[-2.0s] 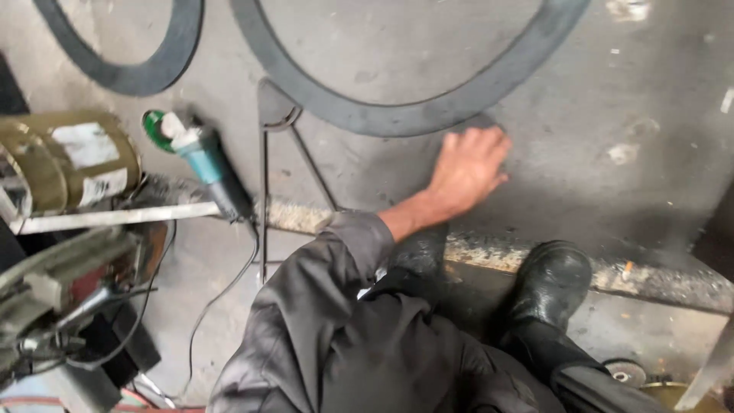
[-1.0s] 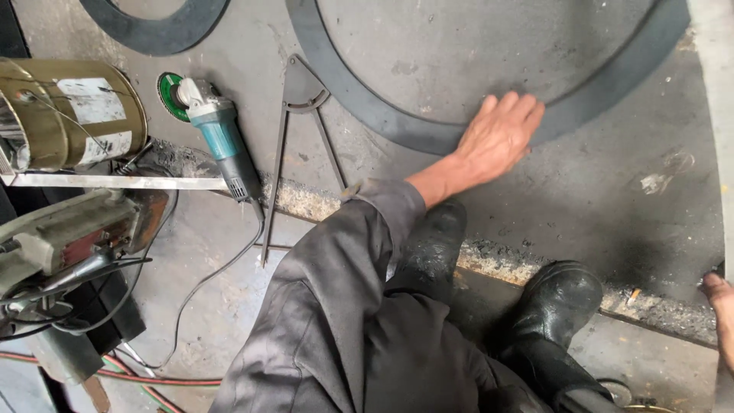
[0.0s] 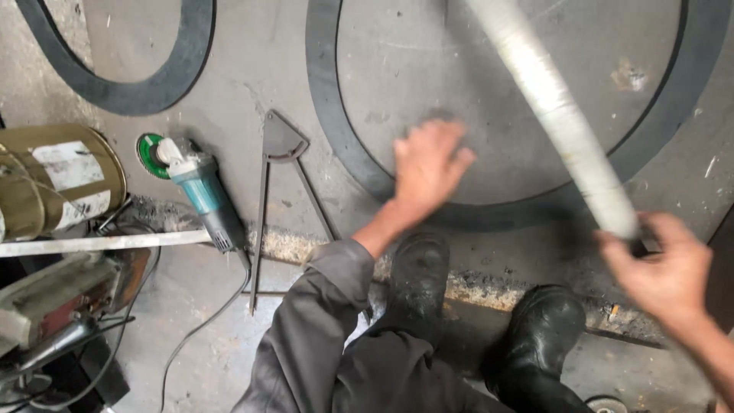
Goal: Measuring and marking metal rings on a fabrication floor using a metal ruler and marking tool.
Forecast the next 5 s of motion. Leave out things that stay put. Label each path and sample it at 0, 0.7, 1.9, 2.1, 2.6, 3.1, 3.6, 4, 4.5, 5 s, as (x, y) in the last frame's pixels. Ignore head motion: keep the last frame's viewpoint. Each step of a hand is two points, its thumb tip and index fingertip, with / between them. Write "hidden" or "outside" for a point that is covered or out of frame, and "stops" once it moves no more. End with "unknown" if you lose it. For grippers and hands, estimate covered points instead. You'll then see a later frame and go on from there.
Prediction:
long steel ruler: (550, 103) (475, 84) (508, 86) (502, 93) (509, 89) (515, 85) (505, 89) (505, 83) (515, 89) (521, 86)
thin metal scriber: (638, 245) (591, 249) (582, 257) (585, 236) (579, 241) (585, 239) (587, 228) (585, 228) (591, 224) (581, 237)
left hand: (471, 159)/(460, 127) (420, 1)/outside outside unknown
right hand: (606, 235)/(634, 223) (569, 251)/(595, 231) (567, 248)/(590, 236) (566, 228)/(593, 217) (560, 236)/(585, 227) (565, 235)/(591, 227) (564, 233)/(586, 228) (560, 232)/(581, 221) (563, 231)/(586, 220) (563, 239)/(587, 225)

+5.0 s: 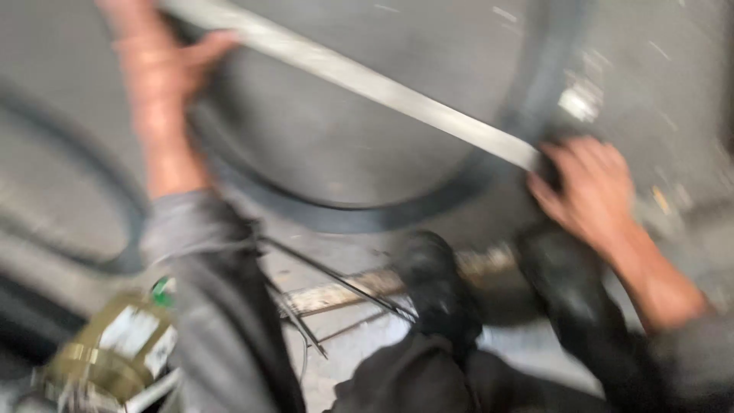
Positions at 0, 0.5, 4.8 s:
long steel ruler: (367, 85) (376, 81) (348, 108)
thin metal scriber: (548, 170) (565, 164) hidden
left hand: (227, 52)/outside (248, 37)/outside (270, 54)/(192, 6)

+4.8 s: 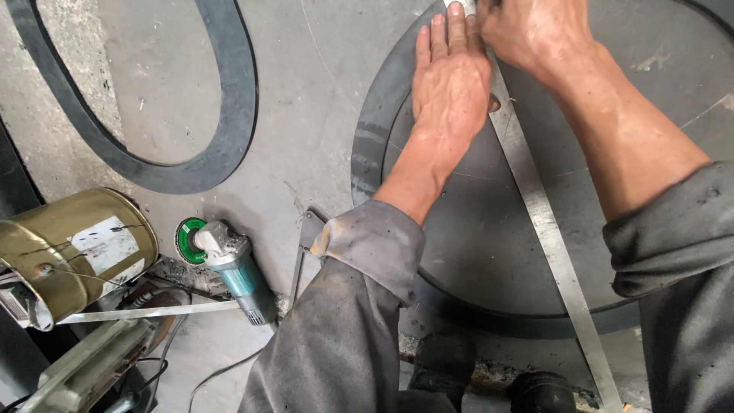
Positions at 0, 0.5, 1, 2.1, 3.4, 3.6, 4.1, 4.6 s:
large dark round ring: (528, 326) (528, 326) (528, 326) (528, 326) (508, 327) (506, 345) outside (557, 372)
long steel ruler: (533, 201) (512, 179) (497, 163) (492, 160) (548, 214) (565, 219) (636, 198) (515, 161)
thin metal scriber: hidden (659, 217) (625, 342) (631, 363) (617, 355) (649, 375) (682, 379) (635, 346)

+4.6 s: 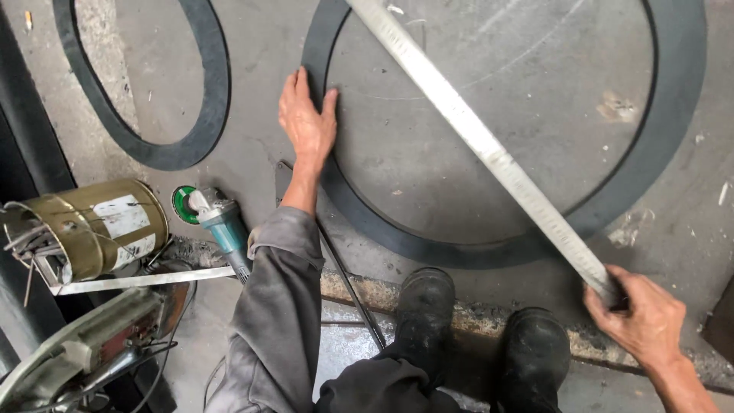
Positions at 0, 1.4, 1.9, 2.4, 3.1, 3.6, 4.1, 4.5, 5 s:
large dark round ring: (470, 256) (503, 207) (503, 207) (503, 207) (432, 220) (414, 224) (422, 202) (470, 215) (529, 173)
long steel ruler: (476, 135) (501, 119) (506, 117) (522, 128) (521, 123) (516, 129) (522, 141) (506, 105) (499, 100)
thin metal scriber: (614, 294) (577, 277) (567, 272) (572, 258) (588, 258) (586, 260) (574, 266) (574, 260) (571, 275)
left hand: (332, 93)/(299, 69) (389, 17)/outside unknown
right hand: (594, 285)/(613, 267) (559, 267)/(583, 243) (555, 270)/(579, 242) (558, 261)/(586, 232) (577, 261)/(600, 233) (577, 262)/(597, 235) (568, 267)/(589, 238) (569, 264)/(586, 233) (564, 277)/(583, 242)

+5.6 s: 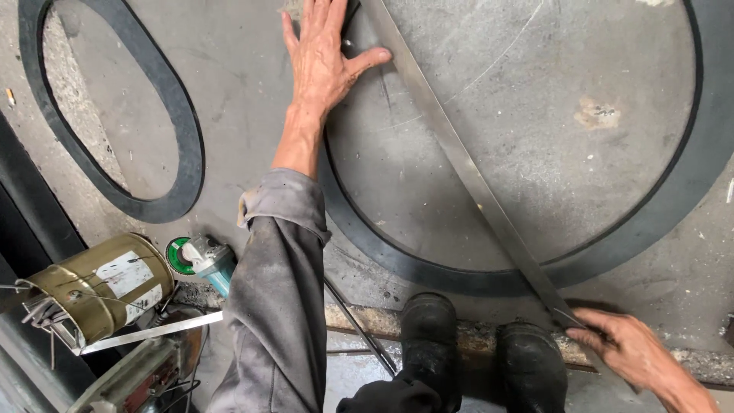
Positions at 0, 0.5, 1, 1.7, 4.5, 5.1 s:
long steel ruler: (461, 161) (485, 157) (492, 157) (489, 159) (500, 167) (462, 150)
thin metal scriber: (577, 322) (612, 307) (593, 283) (586, 284) (515, 108) outside
left hand: (391, 59)/outside (386, 66)/outside (369, 53)/outside (371, 57)/outside (416, 59)/(371, 33) (420, 83)/outside
right hand: (574, 339)/(566, 323) (585, 313)/(620, 302) (580, 288)/(603, 267) (576, 287)/(592, 262) (513, 120)/(509, 100) outside

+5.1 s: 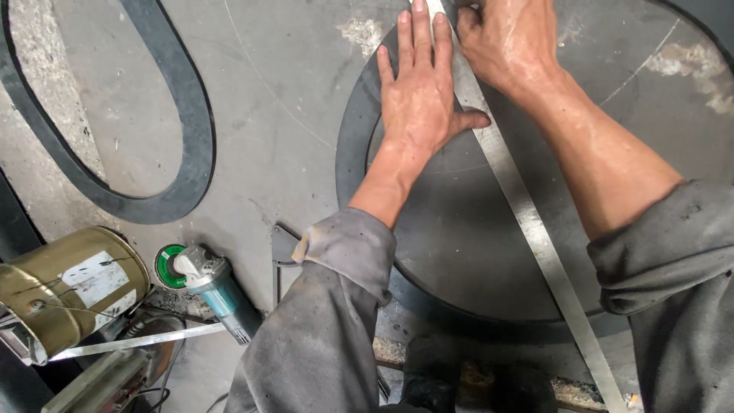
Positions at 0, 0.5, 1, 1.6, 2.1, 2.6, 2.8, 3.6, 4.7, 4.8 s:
large dark round ring: (516, 332) (516, 332) (516, 332) (516, 332) (525, 390) (517, 386) (513, 384) (503, 379) stops
long steel ruler: (525, 212) (519, 199) (522, 208) (534, 196) (638, 196) outside outside outside outside outside
thin metal scriber: (468, 6) outside (538, 192) (614, 368) (725, 411) outside outside outside stops
left hand: (486, 125)/(437, 12) (485, 122)/(435, 9) (482, 118)/(439, 8) (482, 115)/(440, 2) (374, 235)/(320, 212) (381, 241)/(332, 217) (382, 240)/(332, 217) (382, 240)/(333, 216) (370, 243)/(321, 217) (370, 242)/(322, 216)
right hand: (480, 14)/(469, 10) (462, 2)/(458, 2) (478, 27)/(485, 19) (586, 356)/(608, 357) (679, 386)/(717, 374) outside outside (712, 409)/outside (711, 410)/(733, 397) (710, 411)/(727, 404)

